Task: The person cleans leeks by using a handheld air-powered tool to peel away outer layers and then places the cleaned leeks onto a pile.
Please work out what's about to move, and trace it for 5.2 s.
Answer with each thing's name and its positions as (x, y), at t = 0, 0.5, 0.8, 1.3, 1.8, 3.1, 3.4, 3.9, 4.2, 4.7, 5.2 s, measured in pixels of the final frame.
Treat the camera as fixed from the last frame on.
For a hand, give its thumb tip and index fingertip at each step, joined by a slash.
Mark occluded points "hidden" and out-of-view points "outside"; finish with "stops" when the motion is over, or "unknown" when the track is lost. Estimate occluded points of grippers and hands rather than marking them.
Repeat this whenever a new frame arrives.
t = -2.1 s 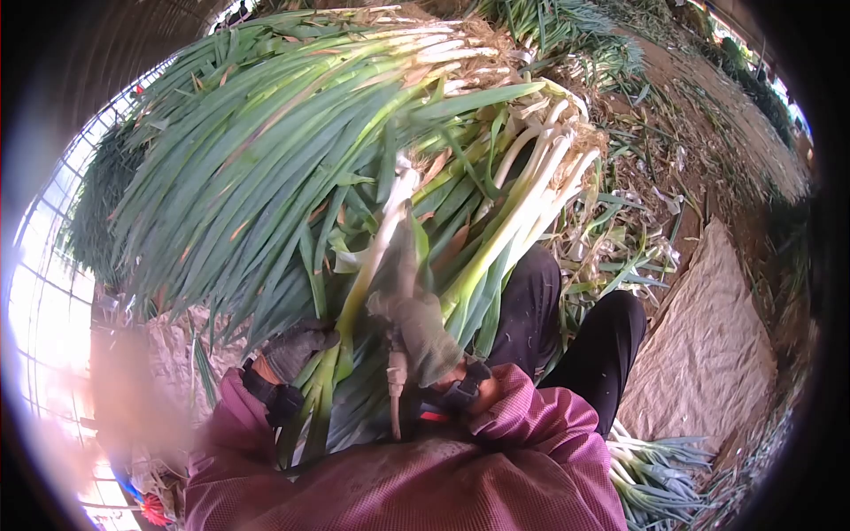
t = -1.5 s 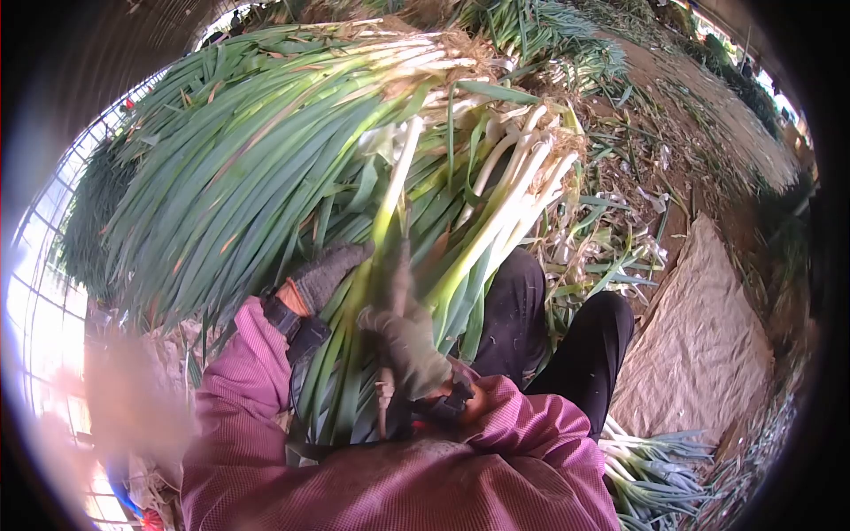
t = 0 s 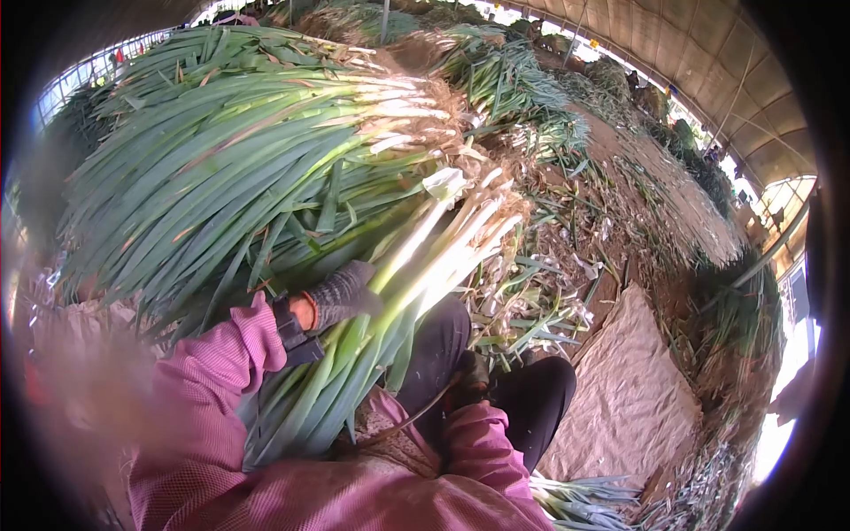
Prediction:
bunch of leeks: (372, 303) (391, 291) (394, 316) (423, 329) (411, 329) (377, 348) (365, 361) (464, 370) (670, 485) outside hidden
bunch of leeks: hidden hidden hidden hidden hidden hidden hidden (425, 325) (425, 325) (396, 331) (394, 346)
left hand: (383, 311)/(374, 291) (405, 283)/(403, 274) (379, 337)/(383, 318) (455, 325)/(446, 314) (427, 361)/(422, 319) (367, 386)/(350, 352) (361, 395)/(341, 361) (414, 353)/(413, 330) (350, 249)/(357, 238) (396, 324)/(412, 277) (406, 348)/(412, 304)
right hand: (472, 342)/(468, 345) (438, 245)/(445, 244) (462, 272)/(465, 256) (471, 305)/(477, 287) (506, 293)/(521, 270) (477, 273)/(476, 277) (573, 283)/(596, 271) (548, 341)/(545, 321) (647, 516)/(654, 518) (530, 510)/(534, 512) (579, 430)/(585, 425)

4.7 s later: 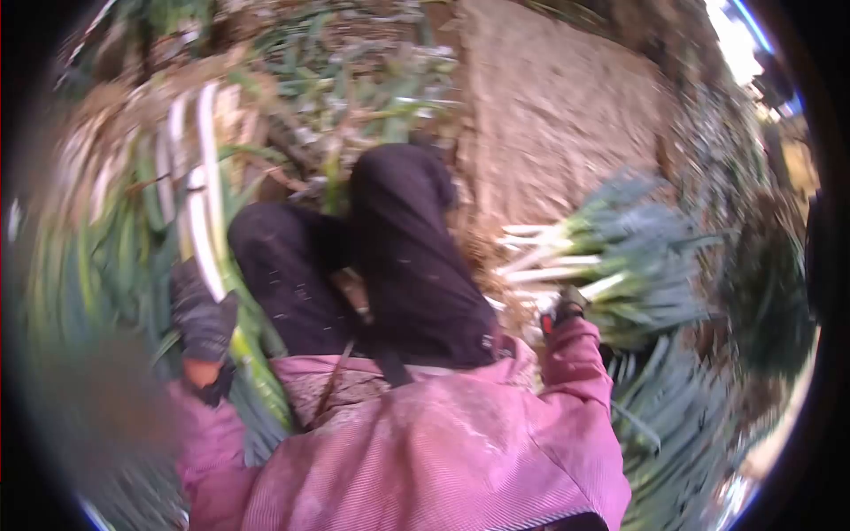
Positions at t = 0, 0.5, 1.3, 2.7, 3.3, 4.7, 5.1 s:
bunch of leeks: (226, 312) (211, 352) (256, 334) (214, 371) (223, 377) (486, 212) (638, 278)
left hand: (230, 296)/(188, 260) (226, 334)/(191, 297) (274, 361)/(257, 345) (249, 422)/(235, 395) (253, 415)/(237, 394) (222, 205)/(205, 176) (182, 120)/(167, 94)
right hand: (561, 278)/(567, 276) (508, 194)/(511, 180) (223, 53)/(247, 16) (279, 101)/(279, 75) (277, 82)/(271, 87) (599, 133)/(608, 90) (596, 281)/(608, 276)

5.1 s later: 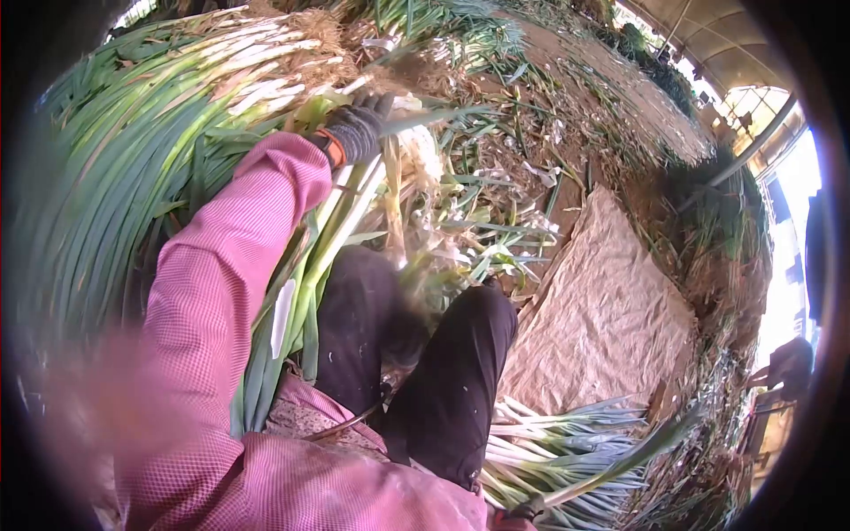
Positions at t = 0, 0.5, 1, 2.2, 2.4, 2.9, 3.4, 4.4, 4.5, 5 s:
bunch of three leeks: hidden hidden (303, 257) (348, 250) (346, 254) (371, 258) (363, 262) (320, 282) (314, 288) (275, 331)
left hand: (378, 133)/(385, 100) (265, 75)/(249, 75) (305, 302)/(309, 269) (339, 208)/(333, 179) (322, 202)/(322, 168) (381, 230)/(381, 182) outside/(401, 11) (327, 330)/(328, 304) (323, 338)/(326, 312) (288, 387)/(289, 356)
right hand: (551, 473)/(561, 473) (552, 418)/(552, 415) (344, 222)/(350, 222) (437, 203)/(432, 198) (431, 207)/(423, 197) (428, 202)/(403, 193) (425, 193)/(401, 187) (389, 185)/(458, 136) (385, 193)/(430, 138) (372, 202)/(382, 195)

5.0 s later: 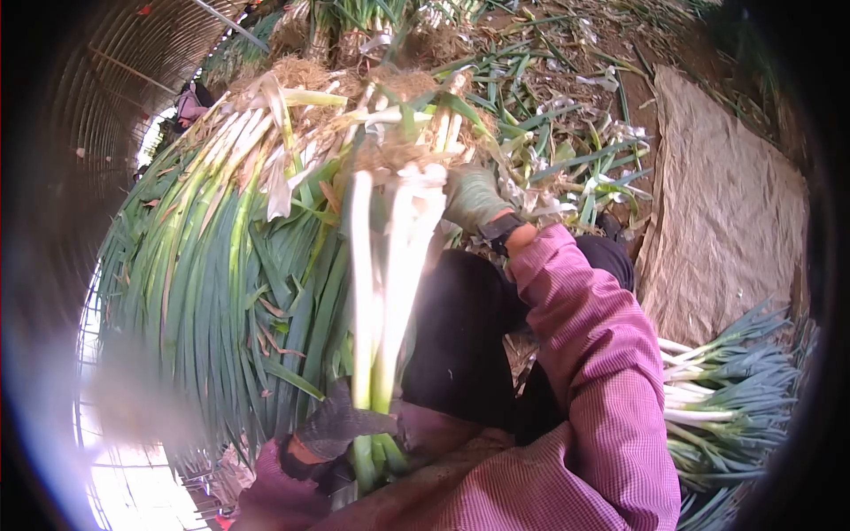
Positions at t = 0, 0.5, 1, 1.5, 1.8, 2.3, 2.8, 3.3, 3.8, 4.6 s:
bunch of three leeks: (372, 378) (307, 483) (335, 472) (344, 479) (361, 455) (382, 462) (343, 461) (568, 455) (667, 466) hidden
left hand: (398, 426)/(397, 394) (348, 509)/(346, 489) (356, 503)/(359, 479) (370, 509)/(370, 488) (379, 493)/(384, 468) (397, 491)/(398, 478) (361, 484)/(365, 460) (459, 465)/(480, 444) (351, 292)/(349, 274) (413, 292)/(369, 241)
right hand: (434, 202)/(443, 190) (479, 173)/(473, 156) (429, 237)/(441, 214) (547, 163)/(563, 147) (465, 262)/(451, 224) (444, 283)/(437, 241) (477, 249)/(472, 193) (611, 423)/(619, 412) (657, 451)/(659, 450) (699, 330)/(709, 312)

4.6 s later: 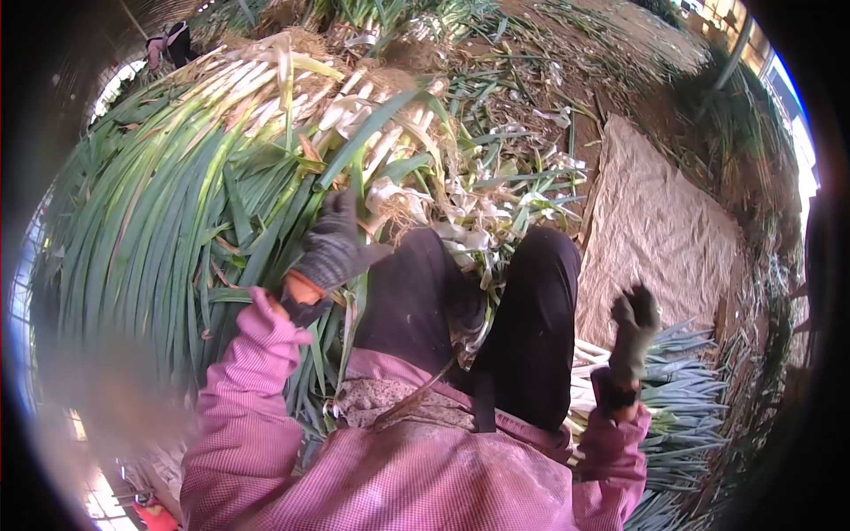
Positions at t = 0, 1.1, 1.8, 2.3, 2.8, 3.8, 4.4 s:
single leek: (353, 299) (392, 227) (361, 346) (308, 407) (357, 373) (556, 452) hidden
left hand: (378, 239)/(350, 186) (472, 85)/(476, 78) (375, 378)/(370, 383) (319, 465)/(316, 460) (346, 429)/(346, 422) (393, 324)/(402, 313) (491, 276)/(504, 257)
right hand: (622, 299)/(630, 285) (439, 153)/(428, 158) (458, 159)/(456, 168) (452, 206)/(459, 195) (414, 303)/(397, 291) (554, 442)/(548, 445) (629, 341)/(639, 329)

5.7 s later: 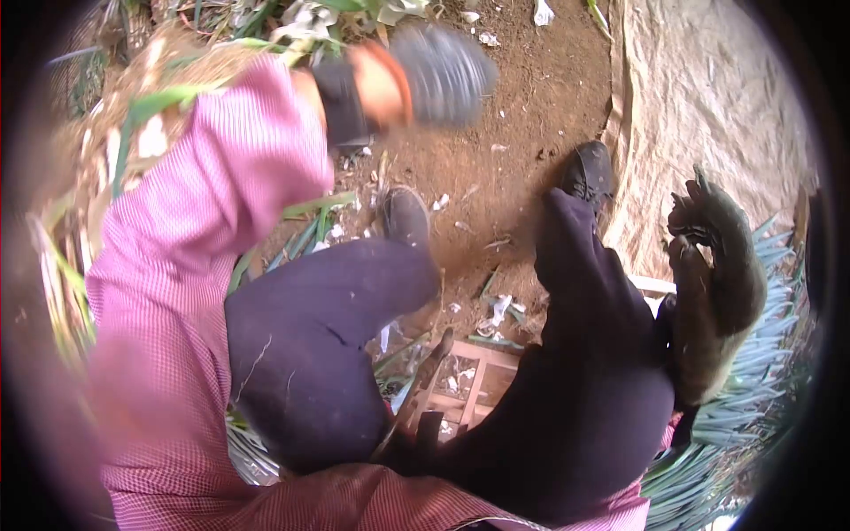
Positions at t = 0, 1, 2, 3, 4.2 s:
air-powered peeling gun with hose: (428, 374) hidden (244, 382) (238, 354) (250, 368)
single leek: hidden hidden (184, 395) (147, 347) (128, 394)
left hand: (454, 98)/(466, 87) (329, 520)/(310, 507) (171, 388)/(152, 372) (152, 341)/(126, 317) (106, 369)/(110, 363)
right hand: (690, 246)/(702, 192) (307, 521)/(325, 510) (226, 482)/(226, 473) (218, 452)/(223, 442) (244, 463)/(245, 439)

